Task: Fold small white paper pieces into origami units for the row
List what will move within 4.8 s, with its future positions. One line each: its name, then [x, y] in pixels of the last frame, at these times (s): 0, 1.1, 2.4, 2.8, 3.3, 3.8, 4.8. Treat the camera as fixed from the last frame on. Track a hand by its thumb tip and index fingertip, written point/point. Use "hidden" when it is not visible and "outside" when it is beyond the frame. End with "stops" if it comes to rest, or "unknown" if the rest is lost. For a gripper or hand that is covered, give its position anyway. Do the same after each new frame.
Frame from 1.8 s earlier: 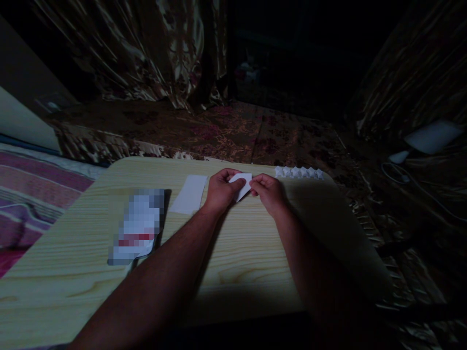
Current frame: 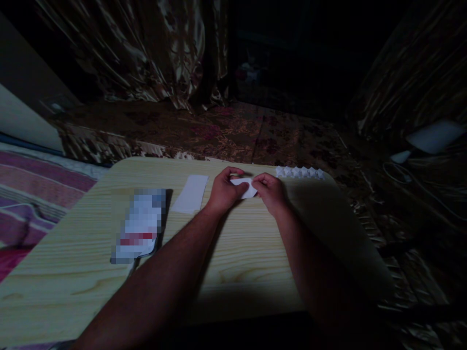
small white folded paper: [247, 188] [241, 173] [243, 176] [244, 176] [243, 176] [243, 176] [247, 168]
left hand: [249, 185]/[243, 174] [248, 182]/[245, 188] [250, 186]/[248, 190] [251, 187]/[248, 190] [251, 187]/[248, 189] [250, 186]/[248, 189] [249, 182]/[243, 189]

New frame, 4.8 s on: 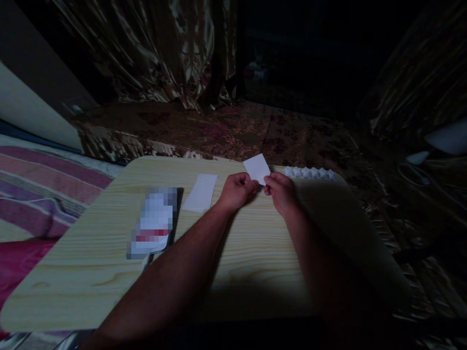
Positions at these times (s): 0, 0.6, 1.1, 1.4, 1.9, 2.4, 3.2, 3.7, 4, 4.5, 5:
small white folded paper: [257, 168] [255, 167] [257, 181] [259, 183] [258, 188] [256, 188] [254, 181] [259, 177] [259, 181] stops
left hand: [259, 182]/[252, 189] [255, 179]/[250, 186] [251, 176]/[250, 171] [252, 179]/[252, 174] [252, 178]/[248, 176] [248, 176]/[246, 178] [255, 179]/[253, 179] [259, 184]/[257, 172] [259, 184]/[258, 175] stops
right hand: [265, 178]/[267, 182] [260, 181]/[262, 187] [259, 182]/[260, 184] [259, 182]/[256, 178] [261, 183]/[255, 176] [259, 185]/[253, 175] [256, 184]/[254, 180] [260, 180]/[261, 180] stops

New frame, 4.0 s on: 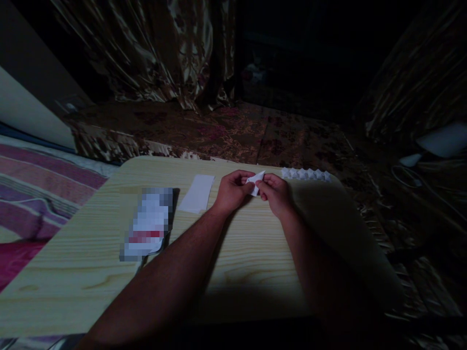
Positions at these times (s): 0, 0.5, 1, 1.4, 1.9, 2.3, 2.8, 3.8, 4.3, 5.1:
right hand: [257, 181]/[258, 181] [257, 181]/[259, 183] [258, 180]/[260, 183] [258, 180]/[260, 183] [258, 180]/[260, 185] [261, 179]/[263, 183] [271, 175]/[272, 178] [265, 177]/[266, 181] [260, 178]/[264, 185] [253, 182]/[256, 187]

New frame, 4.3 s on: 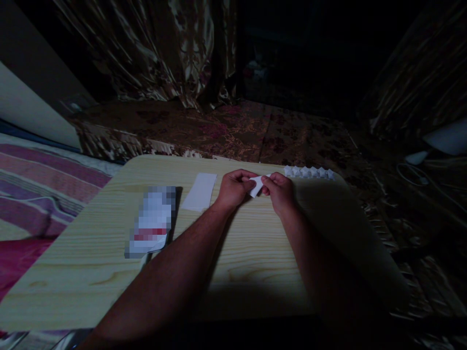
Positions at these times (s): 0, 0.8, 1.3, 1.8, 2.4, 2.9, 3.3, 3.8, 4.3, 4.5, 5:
small white folded paper: [258, 185] [256, 180] [255, 178] [253, 176] [250, 175] [253, 176] [252, 175] [252, 175] [255, 177] [255, 179] [258, 182]
left hand: [257, 182]/[256, 177] [254, 179]/[252, 174] [253, 178]/[251, 172] [250, 177]/[249, 171] [249, 176]/[246, 169] [251, 177]/[247, 171] [249, 176]/[246, 170] [249, 176]/[246, 169] [253, 178]/[249, 171] [253, 179]/[250, 173] [256, 181]/[254, 176]
right hand: [262, 176]/[267, 183] [256, 180]/[258, 185] [254, 181]/[257, 188] [253, 183]/[256, 189] [253, 185]/[254, 190] [250, 185]/[254, 191] [249, 184]/[252, 193] [249, 186]/[254, 194] [254, 185]/[260, 188] [256, 184]/[261, 185] [261, 180]/[266, 184]

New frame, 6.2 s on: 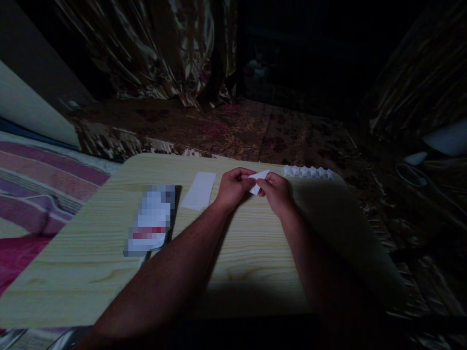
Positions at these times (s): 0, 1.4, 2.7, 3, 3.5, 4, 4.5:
right hand: [257, 179]/[260, 184] [259, 184]/[255, 182] [260, 178]/[259, 181] [257, 182]/[257, 184] [257, 180]/[255, 182] [258, 180]/[261, 173] [257, 180]/[258, 178]

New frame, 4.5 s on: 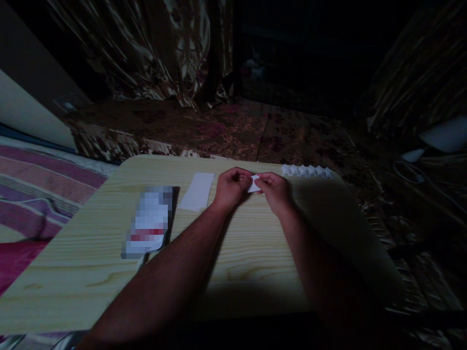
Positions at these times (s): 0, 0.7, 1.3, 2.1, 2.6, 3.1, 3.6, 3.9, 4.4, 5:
left hand: [253, 179]/[251, 176] [254, 180]/[252, 177] [254, 180]/[252, 178] [256, 184]/[255, 181] [257, 183]/[255, 181] [257, 184]/[254, 177] [256, 180]/[251, 182] [255, 179]/[251, 182] [254, 178]/[249, 184] [256, 178]/[251, 188]

